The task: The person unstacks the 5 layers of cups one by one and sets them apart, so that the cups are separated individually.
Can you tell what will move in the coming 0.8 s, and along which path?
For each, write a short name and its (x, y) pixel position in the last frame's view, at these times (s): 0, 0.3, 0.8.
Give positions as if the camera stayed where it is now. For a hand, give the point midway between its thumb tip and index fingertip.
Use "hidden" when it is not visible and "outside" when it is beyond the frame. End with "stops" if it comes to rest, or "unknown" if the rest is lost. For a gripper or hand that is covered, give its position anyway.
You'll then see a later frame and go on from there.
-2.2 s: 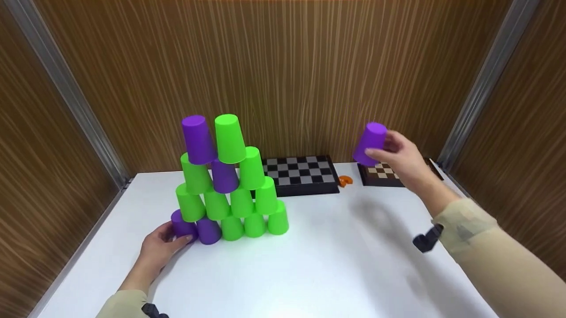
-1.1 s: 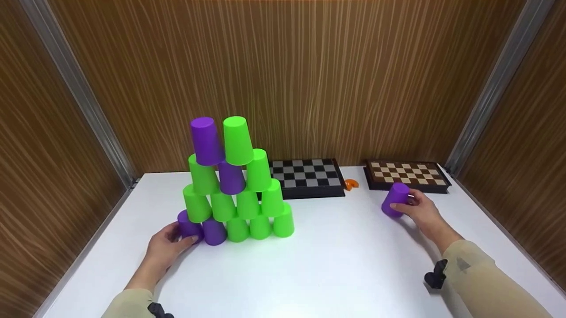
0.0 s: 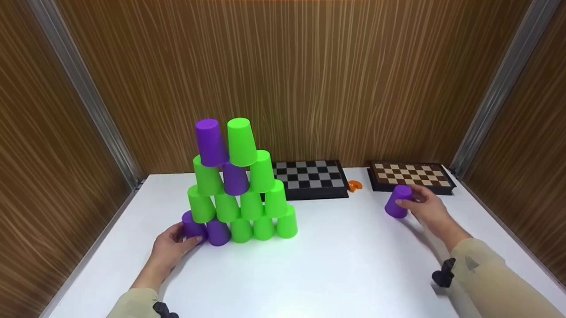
right hand: (407, 190) (409, 171) (346, 138)

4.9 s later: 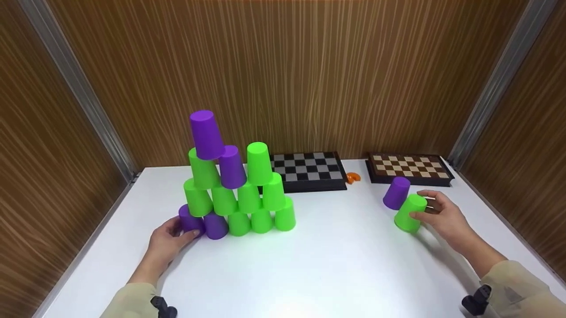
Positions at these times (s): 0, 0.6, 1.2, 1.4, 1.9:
right hand: (417, 200) (414, 200) (422, 181) (417, 164) (334, 127)

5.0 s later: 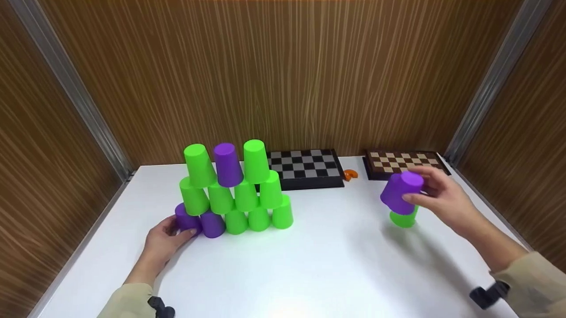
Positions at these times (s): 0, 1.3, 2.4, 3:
purple plastic cup: (402, 193) (419, 228) (411, 230) (411, 230)
right hand: (409, 181) (425, 216) (430, 183) (331, 145)

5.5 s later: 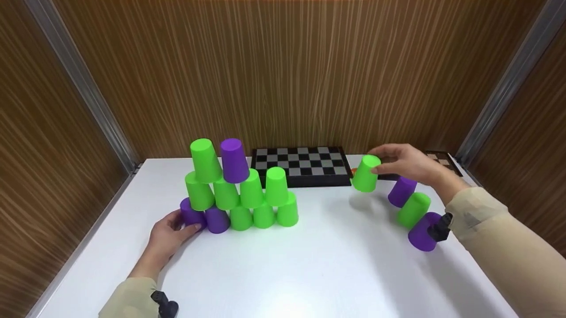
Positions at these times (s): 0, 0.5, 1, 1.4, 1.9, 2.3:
green plastic cup: (366, 173) (369, 188) stops
right hand: (374, 161) (375, 175) (376, 177) (377, 178) (380, 170) (359, 148)

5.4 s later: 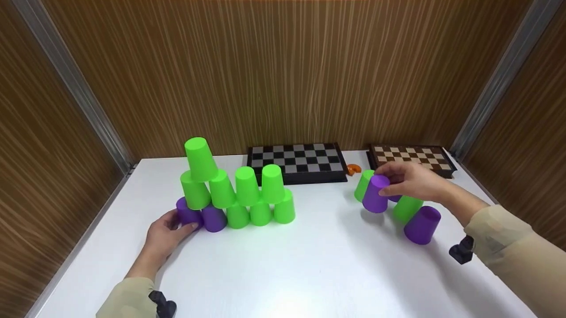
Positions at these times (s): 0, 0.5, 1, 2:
purple plastic cup: (377, 193) (378, 202) (377, 203) (372, 204)

